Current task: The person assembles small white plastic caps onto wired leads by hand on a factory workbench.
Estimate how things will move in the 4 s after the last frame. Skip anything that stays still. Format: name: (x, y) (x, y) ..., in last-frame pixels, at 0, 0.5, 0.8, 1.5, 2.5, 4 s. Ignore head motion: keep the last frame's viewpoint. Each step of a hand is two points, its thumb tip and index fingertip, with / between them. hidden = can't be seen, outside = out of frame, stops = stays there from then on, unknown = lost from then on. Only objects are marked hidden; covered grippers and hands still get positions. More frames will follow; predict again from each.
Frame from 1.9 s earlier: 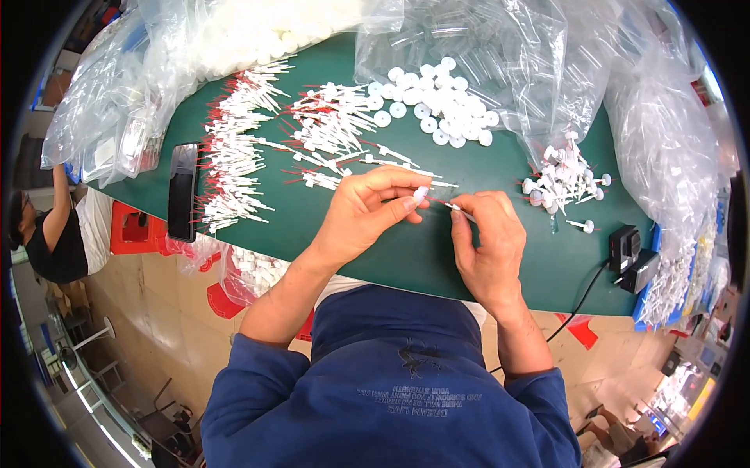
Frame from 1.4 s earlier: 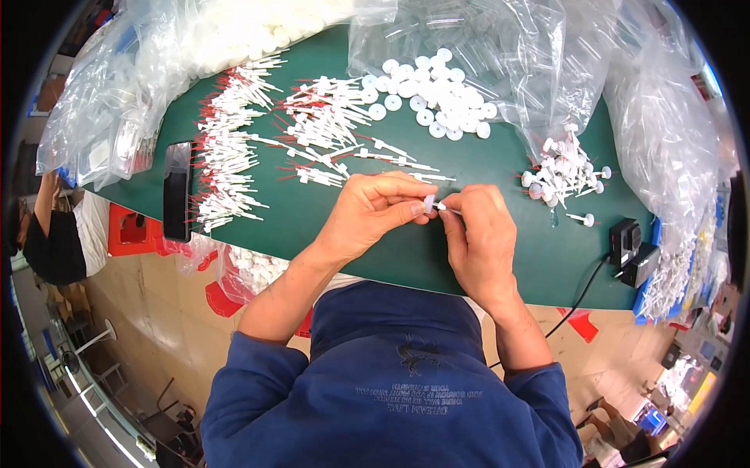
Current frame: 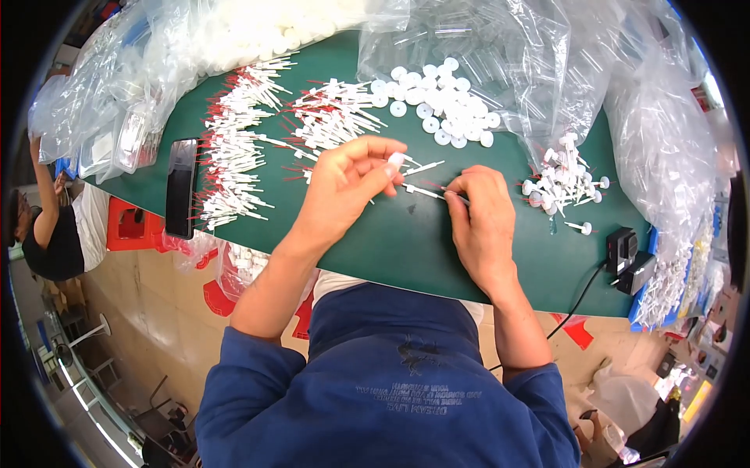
white round plastic cap: (396, 159) (413, 188) (415, 188) (428, 205) (435, 219) hidden
white lead with red wire: (418, 191) (433, 194) (432, 195) (441, 214) (442, 223) hidden
white round plastic cap: (397, 109) (397, 109) (397, 109) (397, 109) (397, 109) (425, 189)
white lead with red wire: hidden hidden hidden (438, 198) (438, 198) (458, 207)
left hand: (397, 168)/(404, 151) (408, 192)/(420, 174) (412, 196)/(420, 175) (420, 211)/(432, 192) (427, 221)/(440, 210) (412, 191)/(431, 171)
right hand: (450, 196)/(454, 192) (449, 212)/(454, 207) (445, 216)/(449, 211) (448, 222)/(453, 209) (439, 222)/(442, 224) (468, 212)/(466, 206)

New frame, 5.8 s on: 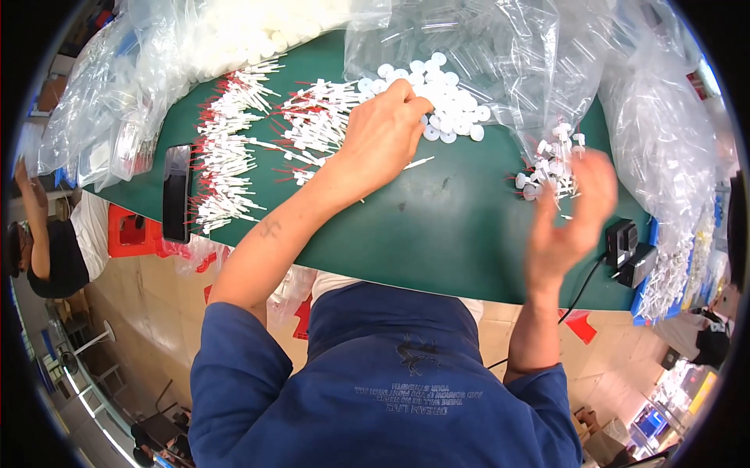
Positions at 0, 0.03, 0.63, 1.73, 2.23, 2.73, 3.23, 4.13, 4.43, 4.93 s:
white round plastic cap: hidden hidden (391, 131) (427, 201) (428, 202) (519, 177) hidden hidden hidden hidden
white lead with red wire: (416, 163) (416, 163) (430, 184) (442, 206) (439, 207) (530, 183) hidden hidden hidden hidden
white round plastic cap: hidden hidden (405, 126) (405, 126) (405, 126) (405, 126) (368, 99) (384, 174) (390, 176) (401, 184)
white lead with red wire: (382, 148) (382, 148) (382, 148) (382, 148) (382, 148) (386, 148) (390, 148) (427, 194) (428, 201) (432, 203)
left hand: (420, 125)/(427, 111) (420, 123)/(427, 111) (400, 135)/(402, 136) (419, 206)/(435, 186) (420, 205)/(431, 192) (429, 159)/(426, 132) (375, 109)/(380, 92) (381, 178)/(395, 157) (390, 183)/(398, 162) (397, 189)/(408, 171)
right hand: (540, 183)/(550, 160) (522, 186)/(531, 160) (438, 188)/(436, 181) (444, 211)/(445, 204) (441, 211)/(445, 210) (522, 187)/(529, 178) (400, 171)/(403, 158) (442, 202)/(442, 198) (444, 210)/(440, 204) (447, 211)/(445, 206)

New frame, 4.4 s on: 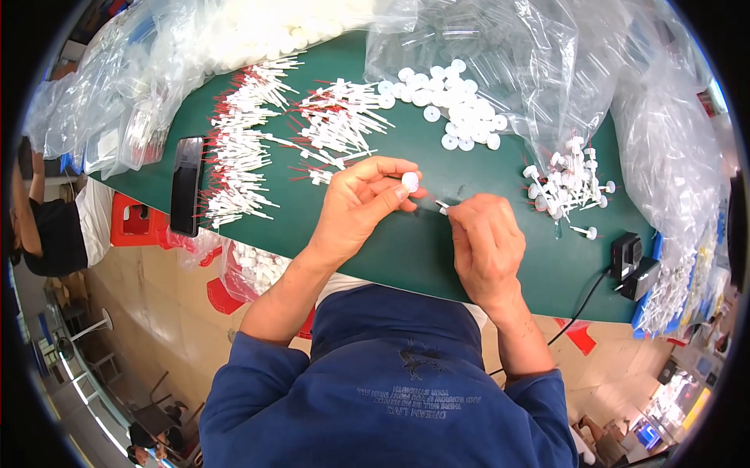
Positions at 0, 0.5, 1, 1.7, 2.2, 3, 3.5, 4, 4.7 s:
white round plastic cap: (410, 181) (420, 190) (437, 209) (472, 211) hidden hidden hidden hidden hidden
white lead with red wire: (444, 207) (448, 210) (447, 214) (480, 213) hidden hidden hidden hidden hidden
white round plastic cap: hidden hidden hidden hidden (397, 108) (403, 185) (409, 189) (414, 191) (434, 210)
white lead with red wire: (387, 165) (387, 165) (387, 165) (387, 165) (387, 170) (439, 205) (441, 214) (450, 207) (449, 216)
left hand: (406, 188)/(414, 167) (412, 194)/(423, 176) (424, 212)/(439, 194) (448, 210)/(459, 186) (412, 118)/(404, 106) (392, 187)/(410, 162) (397, 191)/(417, 169) (404, 193)/(421, 173) (426, 215)/(439, 196)
right hand: (457, 217)/(455, 211) (460, 218)/(459, 213) (451, 215)/(454, 214) (481, 217)/(486, 214) (416, 195)/(416, 176) (453, 210)/(452, 202) (456, 219)/(456, 211) (464, 216)/(461, 206) (452, 219)/(452, 211)

